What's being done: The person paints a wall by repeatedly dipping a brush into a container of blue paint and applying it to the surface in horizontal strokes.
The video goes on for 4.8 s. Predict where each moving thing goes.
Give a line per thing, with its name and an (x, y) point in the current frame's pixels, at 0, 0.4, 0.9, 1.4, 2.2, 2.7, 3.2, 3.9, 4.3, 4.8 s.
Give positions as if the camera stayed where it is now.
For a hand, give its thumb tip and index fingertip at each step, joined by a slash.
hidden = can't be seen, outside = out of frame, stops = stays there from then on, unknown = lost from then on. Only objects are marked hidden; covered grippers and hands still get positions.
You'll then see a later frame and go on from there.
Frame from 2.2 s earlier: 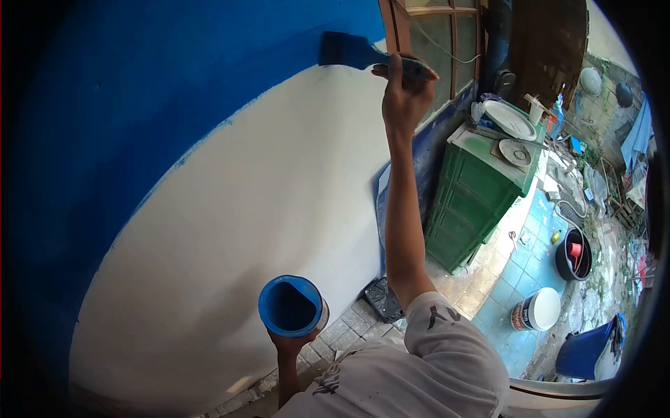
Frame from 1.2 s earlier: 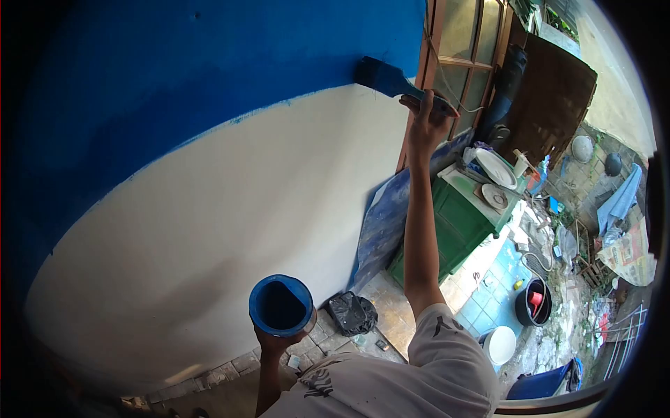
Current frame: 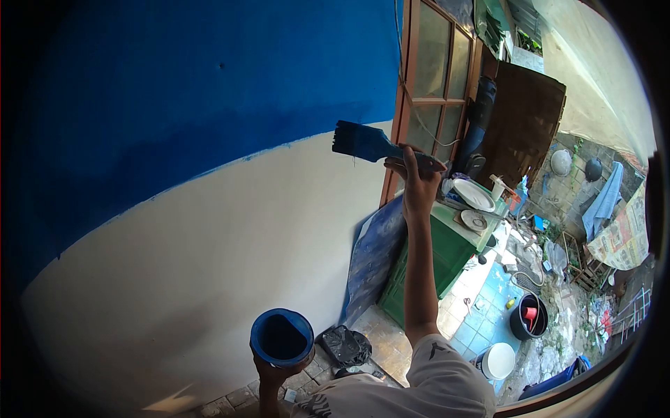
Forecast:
blue paintbrush: (383, 147) (359, 130) (382, 122) (381, 126) (373, 125) (380, 127) (391, 124) (387, 144) (368, 222) (339, 254)
can of blue paint: (282, 340) (308, 292) (313, 269) (306, 268) (306, 271) (309, 273) (311, 283) (324, 278) (325, 258) (323, 266)
left hand: (306, 363)/(270, 329) (330, 317)/(296, 287) (334, 290)/(301, 266) (327, 287)/(292, 267) (327, 291)/(291, 269) (332, 292)/(299, 269) (331, 302)/(301, 282) (344, 300)/(312, 274) (337, 282)/(300, 246) (328, 282)/(299, 252)
right hand: (409, 150)/(403, 145) (376, 131)/(372, 128) (392, 130)/(395, 125) (396, 133)/(397, 129) (385, 128)/(386, 126) (391, 129)/(392, 127) (391, 130)/(394, 125) (392, 145)/(394, 140) (375, 216)/(374, 214) (345, 264)/(339, 254)

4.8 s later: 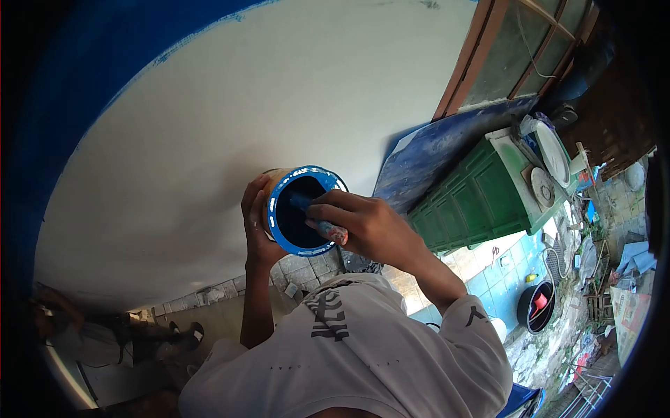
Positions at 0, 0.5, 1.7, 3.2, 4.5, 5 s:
blue paintbrush: (313, 213) (309, 213) (333, 203) (428, 96) outside outside
can of blue paint: (303, 210) (303, 215) (313, 204) (307, 199) hidden (316, 207)
left hand: (310, 228)/(261, 191) (312, 231)/(266, 197) (321, 226)/(279, 188) (330, 235)/(277, 189) unknown
right hand: (320, 231)/(312, 215) (313, 231)/(309, 214) (320, 204)/(327, 198) (467, 101)/(461, 108) outside outside

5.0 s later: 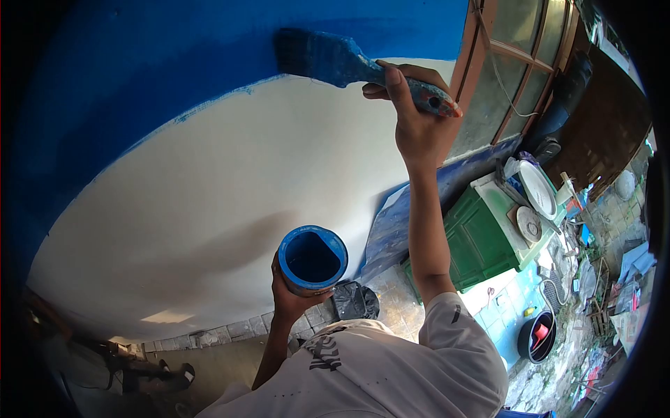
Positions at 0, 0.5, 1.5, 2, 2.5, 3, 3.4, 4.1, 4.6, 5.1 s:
blue paintbrush: (359, 68) (403, 68) (407, 72) (438, 72) (435, 67) (437, 72) (463, 67) (418, 80) (416, 80) (425, 71)
can of blue paint: (312, 260) (313, 259) (309, 260) (309, 258) (316, 255) (314, 257) (313, 259) (306, 264) (301, 269) (294, 271)
right hand: (388, 72)/(388, 68) (427, 73)/(425, 70) (429, 78)/(428, 75) (456, 78)/(455, 76) (461, 71)/(459, 70) (456, 75)/(457, 72) (460, 79)/(468, 69) (430, 80)/(434, 79) (424, 87)/(434, 82) (434, 69)/(439, 66)

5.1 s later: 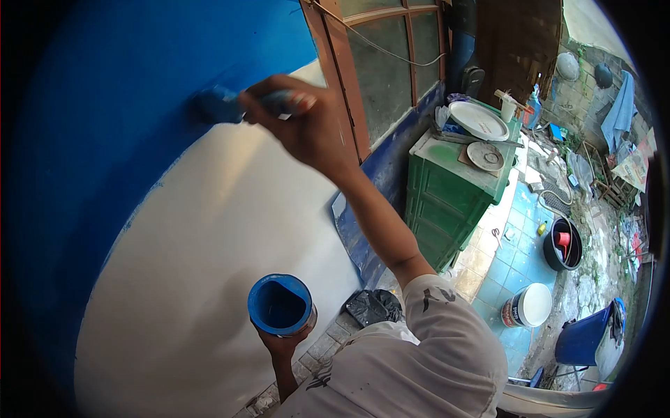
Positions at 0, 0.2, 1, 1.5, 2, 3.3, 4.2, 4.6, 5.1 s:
blue paintbrush: (247, 104) (323, 48) (263, 80) (205, 118) (224, 111) (363, 47) (344, 57) (307, 80) (267, 91)
can of blue paint: (277, 306) (276, 308) (288, 301) (289, 299) (277, 307) (278, 299) (288, 296) (291, 293) (295, 287)
right hand: (252, 98)/(257, 92) (328, 42)/(327, 43) (275, 76)/(279, 74) (210, 112)/(212, 113) (232, 102)/(236, 98) (364, 41)/(366, 44) (339, 57)/(343, 59) (306, 82)/(313, 82) (284, 83)/(284, 85)

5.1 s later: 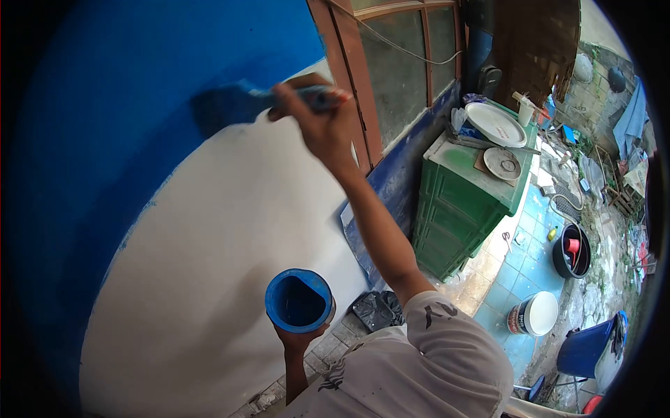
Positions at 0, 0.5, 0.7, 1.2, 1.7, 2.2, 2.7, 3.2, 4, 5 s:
blue paintbrush: (264, 101) (297, 76) (336, 53) (265, 101) (190, 149) (267, 74) (368, 46) (368, 55) (295, 317) (295, 324)
can of blue paint: (299, 301) (277, 313) (278, 309) (291, 306) (280, 317) (282, 324) (282, 324) (286, 316) (292, 317) (287, 323)
left hand: (327, 326)/(285, 298) (304, 332)/(260, 315) (307, 329)/(264, 310) (318, 329)/(277, 306) (308, 337)/(264, 319) (310, 343)/(267, 326) (311, 345)/(269, 326) (316, 339)/(273, 314) (311, 333)/(255, 313) (305, 341)/(248, 321)
right hand: (283, 91)/(284, 92) (311, 72)/(317, 73) (344, 48)/(348, 51) (281, 92)/(284, 94) (195, 142)/(201, 131) (272, 70)/(278, 70) (373, 38)/(372, 41) (359, 55)/(362, 56) (301, 326)/(295, 315) (310, 328)/(301, 322)

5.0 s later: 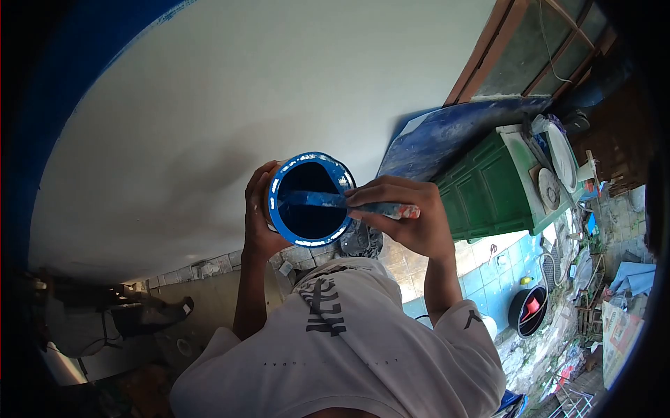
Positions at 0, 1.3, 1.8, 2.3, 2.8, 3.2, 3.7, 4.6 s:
blue paintbrush: (341, 202) (373, 174) (373, 168) (365, 171) (350, 168) (352, 162) stops
can of blue paint: (310, 199) (306, 181) (308, 179) (303, 183) (296, 182) (292, 180) (292, 175) (296, 174)
left hand: (314, 229)/(268, 174) (319, 223)/(265, 163) (319, 220)/(266, 160) (316, 223)/(261, 165) (312, 223)/(255, 167) (310, 220)/(252, 165) (311, 216)/(251, 161) (315, 214)/(257, 160)
right hand: (355, 216)/(352, 203) (401, 171)/(399, 168) (403, 163)/(399, 162) (393, 166)/(391, 164) (379, 160)/(377, 160) (380, 155)/(378, 154) (379, 162)/(376, 158) (383, 164)/(381, 160)

